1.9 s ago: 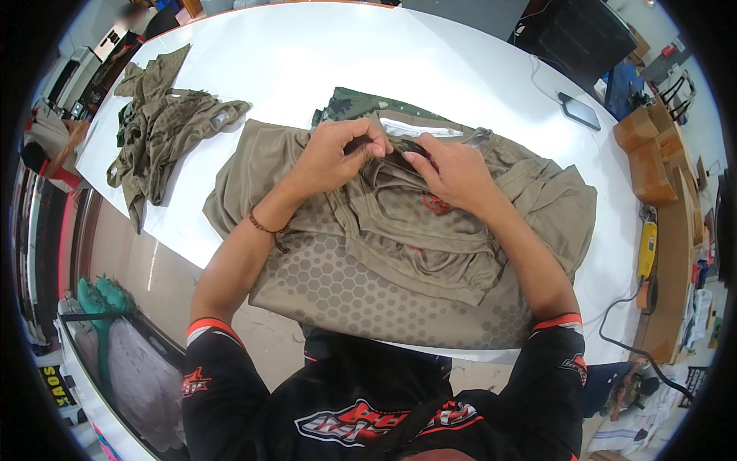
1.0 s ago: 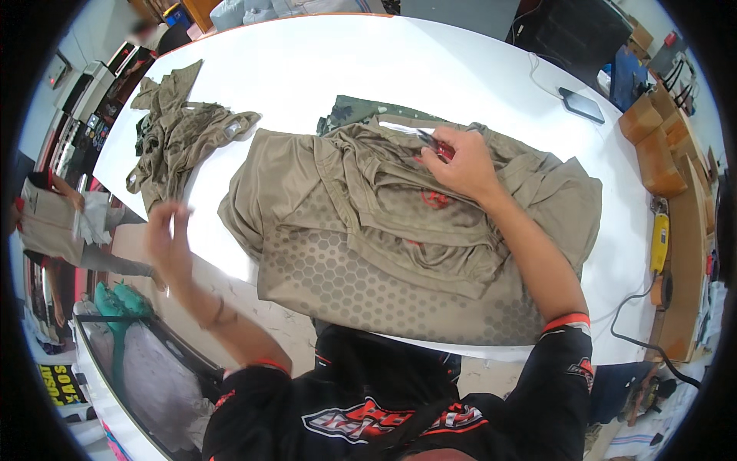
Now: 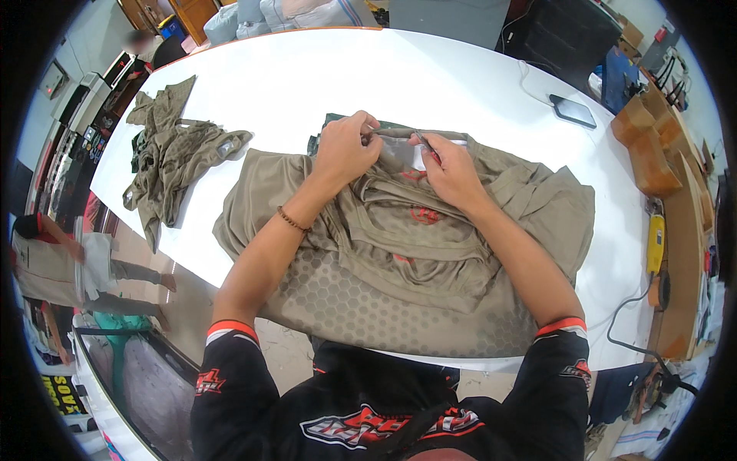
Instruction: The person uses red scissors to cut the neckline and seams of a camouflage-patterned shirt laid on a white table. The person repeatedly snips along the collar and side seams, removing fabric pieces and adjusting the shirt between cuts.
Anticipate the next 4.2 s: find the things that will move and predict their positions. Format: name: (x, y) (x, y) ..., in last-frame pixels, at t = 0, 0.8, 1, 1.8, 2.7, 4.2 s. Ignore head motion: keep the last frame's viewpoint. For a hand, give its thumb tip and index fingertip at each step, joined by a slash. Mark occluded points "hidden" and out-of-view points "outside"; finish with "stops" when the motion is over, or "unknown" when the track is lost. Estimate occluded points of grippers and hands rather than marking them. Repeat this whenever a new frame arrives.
red-handled thread snips: (430, 149) (429, 154) (421, 148) (418, 146) (405, 148) (401, 143)
left hand: (377, 137)/(372, 122) (396, 144)/(389, 136) (390, 136)/(385, 131) (390, 131)/(384, 133) stops
right hand: (428, 153)/(417, 141) (418, 153)/(418, 156) (415, 148)/(418, 155) (409, 149)/(420, 149) (404, 158)/(419, 155) (399, 151)/(412, 147)

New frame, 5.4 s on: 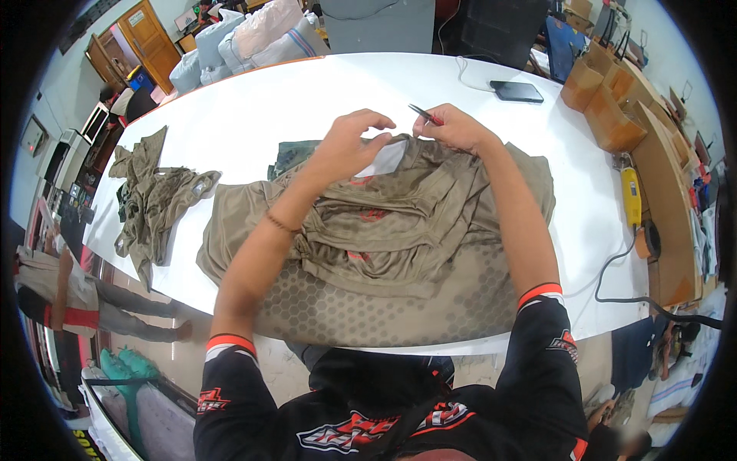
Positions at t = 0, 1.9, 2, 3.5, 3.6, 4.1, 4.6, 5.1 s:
red-handled thread snips: (428, 116) (427, 140) (426, 141) (413, 125) (415, 122) stops
left hand: (390, 136)/(393, 128) (363, 119)/(366, 115) (343, 106)/(345, 102) (419, 199)/(423, 184) (421, 204)/(425, 189) (403, 171)/(397, 155) (327, 163)/(315, 156) (307, 169)/(314, 158)
right hand: (416, 133)/(418, 136) (419, 169)/(427, 160) (418, 171)/(425, 160) (415, 133)/(419, 139) (418, 131)/(421, 137) (416, 127)/(422, 131) (412, 130)/(412, 135) (417, 133)/(414, 136)

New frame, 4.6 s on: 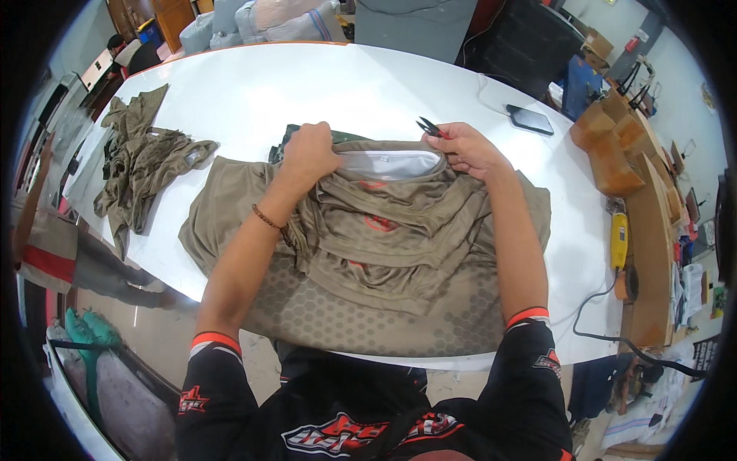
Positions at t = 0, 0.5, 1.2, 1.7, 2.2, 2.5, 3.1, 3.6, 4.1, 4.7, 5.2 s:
red-handled thread snips: (432, 129) (438, 129) (423, 132) (419, 133) (419, 152) (411, 153) (411, 150) (427, 141) (453, 146) (449, 162) (447, 160)
left hand: (333, 154)/(321, 145) (314, 158)/(322, 148) (350, 190)/(347, 182) (389, 157)/(390, 150) (389, 143)/(385, 141) (390, 144)/(388, 142) (135, 215)/(135, 213) (230, 223)/(224, 199) (402, 211)/(412, 195) (371, 175)/(358, 173) (326, 151)/(318, 156)
right hand: (429, 139)/(427, 143) (435, 143)/(431, 145) (413, 147)/(412, 149) (414, 130)/(412, 148) (407, 158)/(418, 161) (401, 160)/(413, 161) (395, 166)/(419, 153) (430, 153)/(429, 150) (441, 151)/(445, 158) (439, 157)/(448, 169) (431, 161)/(433, 164)

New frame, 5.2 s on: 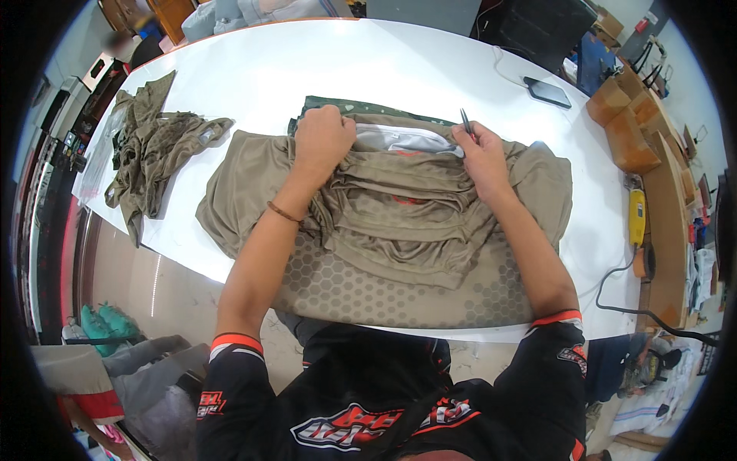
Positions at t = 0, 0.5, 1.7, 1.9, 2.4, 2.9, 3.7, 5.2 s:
red-handled thread snips: (469, 128) (412, 174) (359, 149) (364, 150) (360, 166) (371, 144) (383, 126) (383, 127)
bunch of khaki hexagon-patterned shirts: (388, 219) (385, 217) (367, 218) (367, 220) (365, 219) (369, 220) (370, 219) (373, 224)
left hand: (344, 122)/(335, 128) (316, 111)/(325, 114) (336, 109)/(339, 123) (333, 111)/(338, 124) (325, 109)/(331, 126) (340, 121)/(342, 124) (350, 143)/(355, 129) (347, 140)/(347, 129)
right hand: (453, 129)/(455, 132) (401, 186)/(403, 161) (351, 155)/(351, 131) (350, 159)/(354, 136) (347, 165)/(346, 154) (353, 144)/(353, 138) (374, 131)/(368, 136) (376, 119)/(380, 130)

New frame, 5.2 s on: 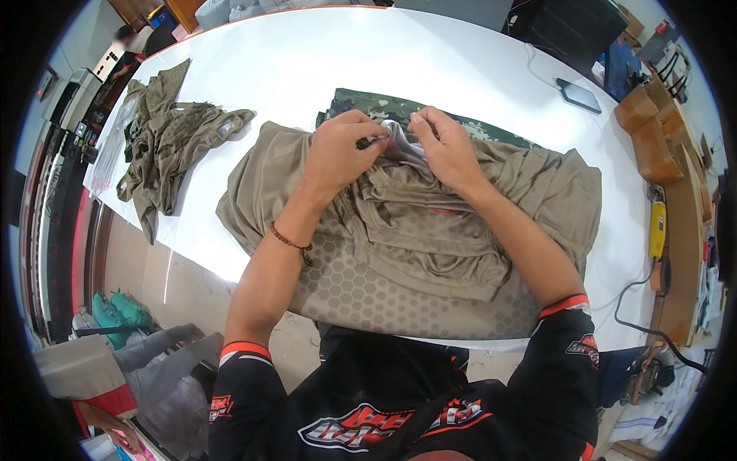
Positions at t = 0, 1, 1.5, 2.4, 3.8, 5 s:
red-handled thread snips: (421, 127) (390, 132) (401, 156) (381, 217) (504, 170) (488, 197)
bunch of khaki hexagon-patterned shirts: (408, 228) (411, 230) (411, 231) (416, 228) (416, 233) (433, 239)
left hand: (383, 138)/(383, 127) (369, 121)/(365, 119) (170, 190)/(155, 176) (350, 112)/(356, 120) (352, 163)/(373, 160) (460, 178)/(455, 176)
right hand: (415, 118)/(417, 129) (388, 140)/(404, 139) (388, 167)/(396, 150) (401, 205)/(386, 194) (501, 178)/(487, 159) (480, 199)/(494, 192)

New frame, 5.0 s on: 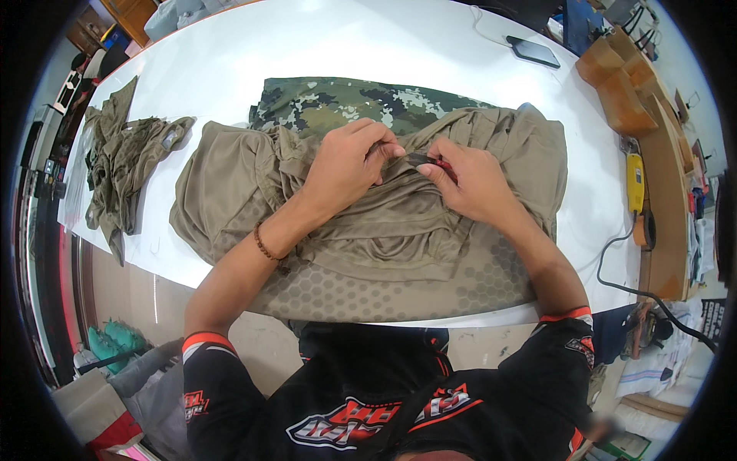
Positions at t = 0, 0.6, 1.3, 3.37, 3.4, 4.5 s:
red-handled thread snips: (433, 165) (415, 159) (453, 168) hidden hidden hidden
bunch of khaki hexagon-patterned shirts: (375, 218) (375, 216) (356, 220) (353, 234) stops
left hand: (397, 148)/(392, 148) (401, 147)/(394, 143) (212, 168)/(210, 148) (132, 279)/(118, 267) (131, 282)/(115, 269) (263, 244)/(263, 161)
right hand: (422, 168)/(439, 159) (408, 170)/(431, 162) (425, 174)/(437, 152) (451, 5)/(433, 29) (447, 10)/(429, 34) (478, 245)/(452, 172)

